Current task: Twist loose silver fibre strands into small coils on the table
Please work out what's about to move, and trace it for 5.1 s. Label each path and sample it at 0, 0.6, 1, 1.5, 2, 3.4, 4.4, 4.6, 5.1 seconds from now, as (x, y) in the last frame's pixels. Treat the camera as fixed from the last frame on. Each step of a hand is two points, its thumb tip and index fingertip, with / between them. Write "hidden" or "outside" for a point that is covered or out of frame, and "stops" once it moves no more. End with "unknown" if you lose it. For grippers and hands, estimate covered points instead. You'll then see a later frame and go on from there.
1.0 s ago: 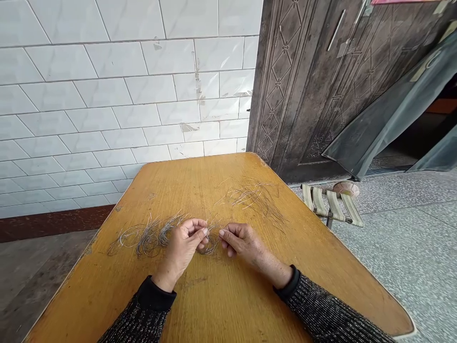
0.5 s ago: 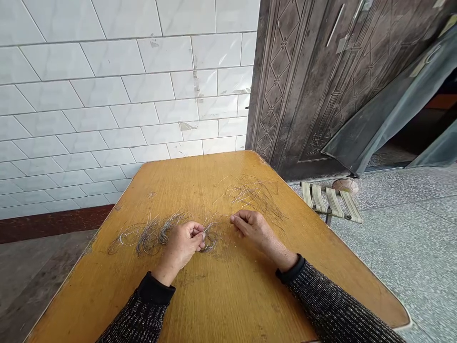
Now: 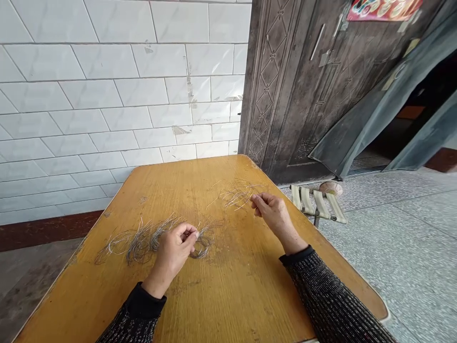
silver fibre strands: (206, 227) (212, 229) (213, 228) (214, 227) (212, 228) (213, 228) (253, 188) (253, 188) (256, 186)
left hand: (196, 233)/(196, 239) (205, 238)/(205, 244) (205, 239)/(205, 245) (209, 241)/(209, 248) (208, 240)/(207, 247) (206, 238)/(206, 245) (206, 239)/(206, 245) (206, 239)/(207, 246) (209, 228)/(211, 228)
right hand: (252, 196)/(252, 207) (252, 205)/(251, 206) (251, 209)/(251, 211) (255, 201)/(257, 201) (260, 200)/(259, 201) (261, 193)/(262, 197) (264, 194)/(257, 191) (265, 194)/(258, 191) (271, 191)/(264, 186)

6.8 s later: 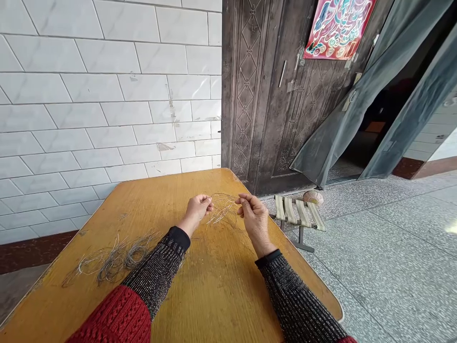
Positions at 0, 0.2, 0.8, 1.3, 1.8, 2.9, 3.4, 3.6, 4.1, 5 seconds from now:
silver fibre strands: (225, 195) (225, 194) (230, 196) (228, 202) (226, 203) (186, 231) (184, 231) (185, 232) (187, 236) (190, 241)
left hand: (213, 198)/(211, 201) (211, 198)/(209, 193) (210, 208)/(215, 202) (206, 224)/(215, 216) (207, 225)/(213, 228) (173, 238)/(176, 237) (177, 242)/(181, 238) (178, 243)/(184, 238) (182, 247)/(188, 236) (186, 252)/(194, 247)
right hand: (243, 199)/(238, 197) (242, 199)/(237, 197) (251, 195)/(247, 193) (252, 195)/(249, 192) (248, 196)/(245, 193) (197, 225)/(195, 225) (193, 232)/(190, 231) (193, 234)/(192, 228) (195, 240)/(187, 239) (198, 245)/(193, 245)

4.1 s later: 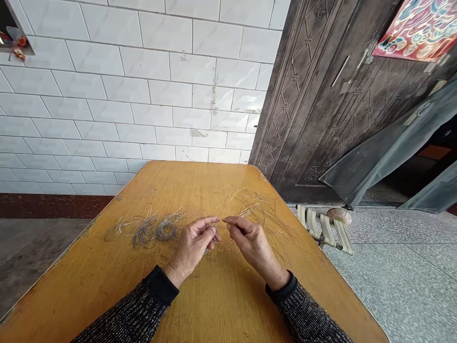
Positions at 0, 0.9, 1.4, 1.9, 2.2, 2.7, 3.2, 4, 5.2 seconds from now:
silver fibre strands: (221, 220) (222, 226) (224, 228) (222, 233) (220, 228) (217, 224) (220, 225) stops
left hand: (216, 229)/(221, 220) (218, 235)/(224, 232) (221, 235)/(226, 238) (216, 243)/(217, 254) (215, 236)/(213, 245) (212, 233)/(212, 241) (217, 235)/(219, 245) (224, 234)/(225, 244) (219, 232)/(219, 240)
right hand: (230, 226)/(221, 224) (231, 232)/(225, 231) (232, 231)/(228, 235) (227, 235)/(225, 234) (224, 228)/(225, 223) (225, 227)/(217, 228) (226, 224)/(224, 233) (224, 226)/(225, 237) (226, 230)/(221, 226)

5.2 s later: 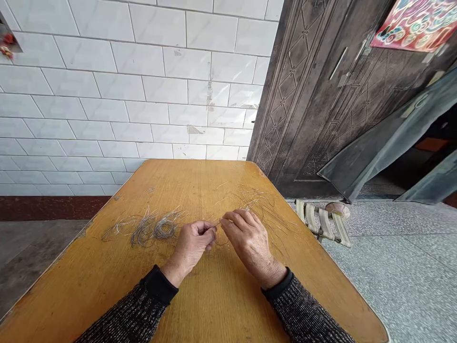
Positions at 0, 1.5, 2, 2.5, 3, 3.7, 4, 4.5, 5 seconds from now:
left hand: (217, 229)/(217, 237) (217, 229)/(213, 230) (216, 228)/(213, 227) (215, 226)/(211, 224) (216, 226)/(212, 225) (208, 217)/(212, 220) (210, 218)/(214, 221) (216, 226)/(214, 224) (222, 235)/(222, 232)
right hand: (224, 227)/(219, 223) (223, 226)/(220, 220) (223, 225)/(221, 220) (225, 223)/(220, 216) (227, 222)/(221, 214) (227, 218)/(228, 230) (228, 217)/(230, 229) (226, 217)/(229, 230) (230, 215)/(225, 220)

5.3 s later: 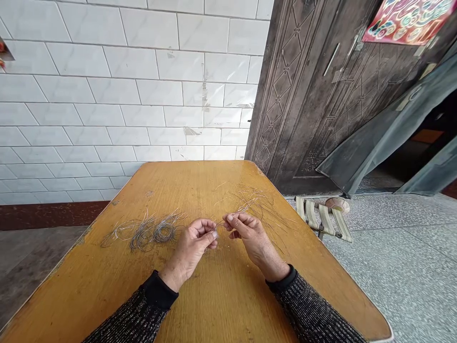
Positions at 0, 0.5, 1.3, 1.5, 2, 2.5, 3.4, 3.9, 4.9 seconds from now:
silver fibre strands: (220, 224) (221, 225) (224, 229) (224, 231) (223, 230) (222, 228) (214, 217) (212, 216) (211, 209)
left hand: (219, 234)/(216, 229) (218, 232)/(216, 231) (221, 236)/(225, 236) (223, 238)/(223, 238) (220, 235)/(218, 241) (218, 234)/(218, 238) (206, 220)/(207, 219) (208, 219)/(208, 218) (204, 229)/(203, 225)

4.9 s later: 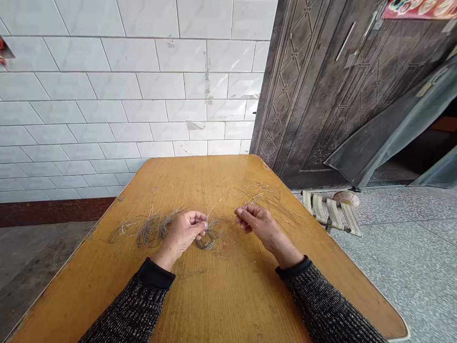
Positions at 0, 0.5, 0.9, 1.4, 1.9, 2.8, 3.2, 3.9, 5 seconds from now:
silver fibre strands: (216, 205) (218, 217) (221, 218) (221, 219) (224, 219) (225, 218) (219, 215) stops
left hand: (210, 225)/(208, 221) (203, 225)/(203, 230) (201, 222)/(202, 230) (205, 222)/(204, 229) (206, 222)/(205, 229) (205, 211)/(209, 210) (206, 212)/(208, 210) (219, 220)/(219, 218) (216, 219)/(216, 216)
right hand: (236, 210)/(239, 219) (275, 190)/(274, 198) (274, 204)/(271, 205) (271, 209)/(269, 211) (270, 202)/(270, 204) (254, 208)/(248, 201) (228, 216)/(225, 214) (238, 209)/(233, 207) (233, 212)/(229, 208)

